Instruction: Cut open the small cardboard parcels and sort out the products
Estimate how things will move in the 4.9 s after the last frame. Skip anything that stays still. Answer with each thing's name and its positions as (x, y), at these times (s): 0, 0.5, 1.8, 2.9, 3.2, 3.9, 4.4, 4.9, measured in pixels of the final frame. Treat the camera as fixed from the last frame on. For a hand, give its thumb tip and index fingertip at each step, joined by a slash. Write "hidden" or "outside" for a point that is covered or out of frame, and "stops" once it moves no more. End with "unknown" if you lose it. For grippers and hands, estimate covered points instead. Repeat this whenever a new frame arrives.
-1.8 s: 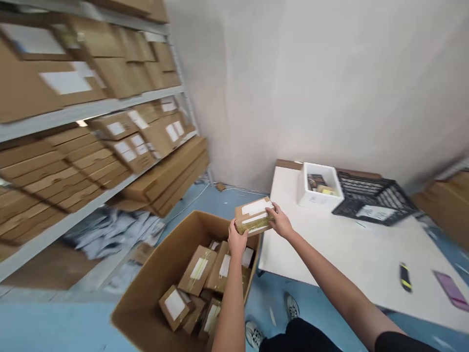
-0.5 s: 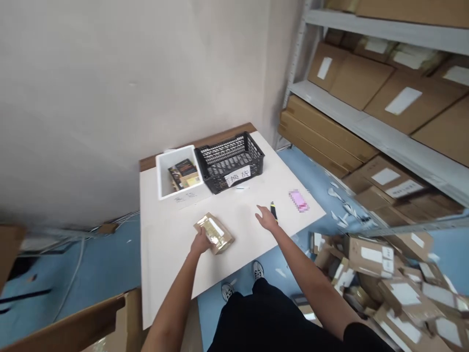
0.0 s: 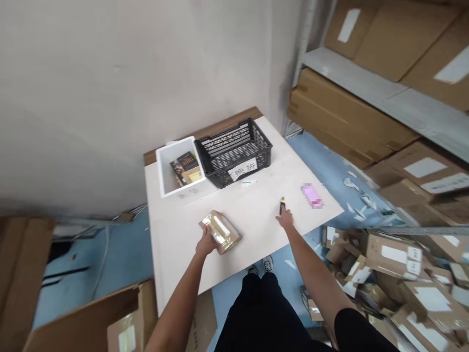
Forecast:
small taped cardboard parcel: (221, 232) (222, 232) (224, 229) (226, 222) (226, 222) (225, 224) (230, 222) (236, 216)
black and yellow utility knife: (282, 206) (229, 219) (245, 232) (252, 219) (253, 224) (248, 216) (245, 211) (265, 214)
left hand: (220, 244)/(209, 223) (225, 247)/(214, 224) (233, 237)/(220, 219) (233, 226)/(227, 214) unknown
right hand: (278, 216)/(284, 206) (231, 225)/(231, 214) (244, 238)/(247, 227) (245, 214)/(250, 219) (246, 220)/(251, 225) unknown

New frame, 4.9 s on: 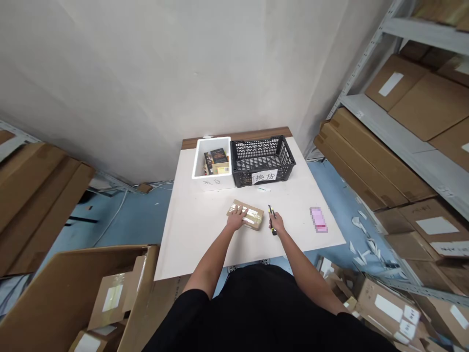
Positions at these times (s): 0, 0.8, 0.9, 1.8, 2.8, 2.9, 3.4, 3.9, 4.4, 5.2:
small taped cardboard parcel: (246, 214) (251, 216) (250, 217) (249, 218) (209, 218) (205, 219) (203, 223) (219, 227) stops
black and yellow utility knife: (272, 220) (277, 224) (277, 227) (262, 219) (222, 226) (218, 227) (220, 230) (219, 214) (221, 219) (218, 215)
left hand: (248, 222)/(248, 209) (255, 221)/(251, 210) (255, 222)/(251, 210) (248, 234)/(244, 219) (209, 237)/(208, 226) (202, 233)/(199, 224) (201, 237)/(197, 216) (222, 239)/(216, 218) stops
right hand: (270, 211)/(271, 216) (267, 215)/(271, 221) (268, 217)/(272, 223) (260, 207)/(259, 211) (216, 215)/(219, 217) (211, 217)/(213, 220) (213, 224)/(215, 225) (216, 217)/(216, 211) (220, 225)/(220, 219) (217, 222)/(217, 216)

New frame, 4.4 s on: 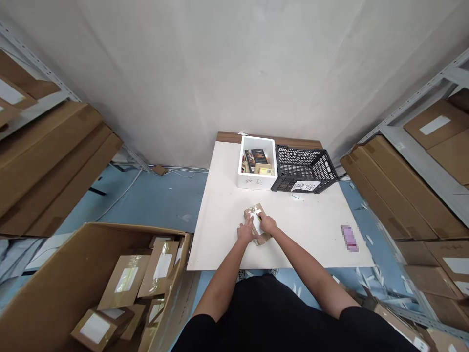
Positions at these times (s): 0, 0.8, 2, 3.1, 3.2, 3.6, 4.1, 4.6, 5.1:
black and yellow utility knife: (260, 217) (258, 213) (283, 248) (288, 239) (287, 240) (288, 246) (274, 236) (273, 242) (284, 234)
left hand: (260, 238)/(253, 215) (259, 237)/(253, 215) (267, 235)/(258, 219) (266, 229)/(266, 217) (266, 229)/(266, 217) (266, 229)/(266, 217) (255, 218)/(253, 210) (252, 231)/(261, 219) (260, 232)/(260, 220)
right hand: (260, 223)/(258, 217) (257, 219)/(256, 213) (282, 240)/(285, 235) (281, 225)/(284, 235) (281, 227)/(284, 236) (282, 232)/(286, 241) (270, 224)/(273, 231) (263, 230)/(269, 234) (282, 219)/(281, 228)

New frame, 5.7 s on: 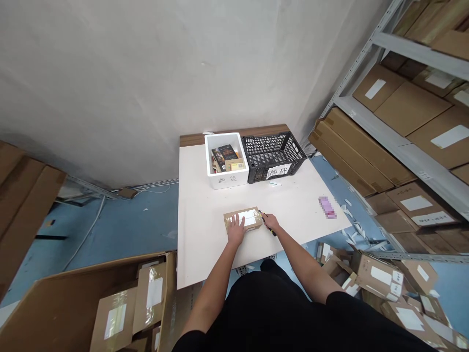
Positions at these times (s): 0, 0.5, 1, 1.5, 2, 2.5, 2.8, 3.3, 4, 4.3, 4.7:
small taped cardboard parcel: (243, 220) (243, 220) (243, 221) (242, 220) (242, 220) (244, 220) (247, 218) (256, 217) (258, 216) stops
black and yellow utility knife: (269, 224) (269, 223) (272, 227) (271, 224) (274, 231) (289, 222) (292, 208) stops
left hand: (246, 228)/(244, 217) (245, 228)/(244, 217) (245, 228)/(244, 217) (245, 228)/(244, 217) (245, 228)/(243, 217) (241, 219)/(235, 210) (245, 215)/(237, 209) (254, 213)/(252, 222) (249, 220)/(240, 215) (261, 224)/(263, 221) (272, 233)/(267, 224)
right hand: (261, 212)/(263, 222) (262, 212)/(263, 222) (262, 216)/(267, 225) (263, 213)/(267, 223) (264, 221)/(269, 230) (285, 216)/(287, 217) (273, 210)/(276, 206) (262, 211)/(265, 198) unknown

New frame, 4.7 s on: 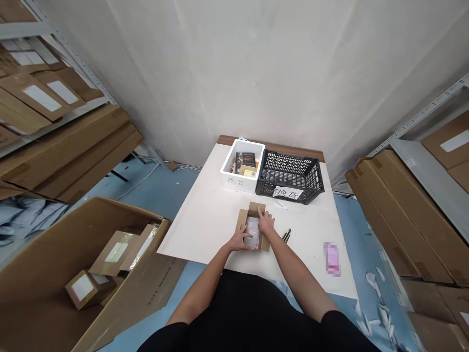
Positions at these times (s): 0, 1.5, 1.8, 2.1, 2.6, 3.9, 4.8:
small taped cardboard parcel: (253, 228) (247, 213) (245, 212) (243, 214) (213, 216) stops
clear bubble wrap: (252, 232) (244, 217) (243, 217) (241, 213) hidden (247, 215) (249, 214)
left hand: (251, 251)/(251, 239) (242, 237)/(242, 235) (243, 236)/(242, 234) (239, 235)/(238, 233) (205, 235)/(208, 226) (239, 234)/(239, 223) (237, 240)/(239, 229)
right hand: (261, 224)/(259, 208) (243, 225)/(244, 209) (245, 218)/(244, 215) (246, 213)/(244, 210) unknown

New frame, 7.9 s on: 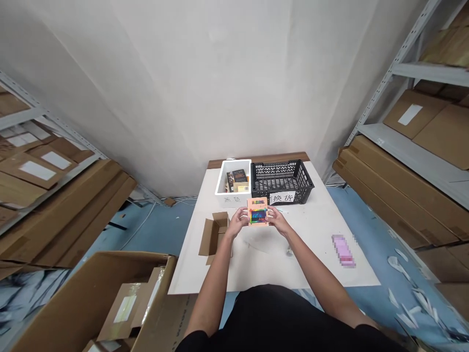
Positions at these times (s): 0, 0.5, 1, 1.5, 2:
orange product pack with colourful print: (257, 211) (256, 205) (261, 204) (253, 203) (239, 179)
left hand: (250, 219)/(248, 209) (259, 213)/(256, 204) (255, 212)/(249, 202) (248, 211)/(246, 203) (232, 187)/(229, 180)
right hand: (265, 218)/(265, 208) (260, 220)/(257, 210) (267, 211)/(265, 202) (261, 207)/(261, 201) (249, 181)/(249, 177)

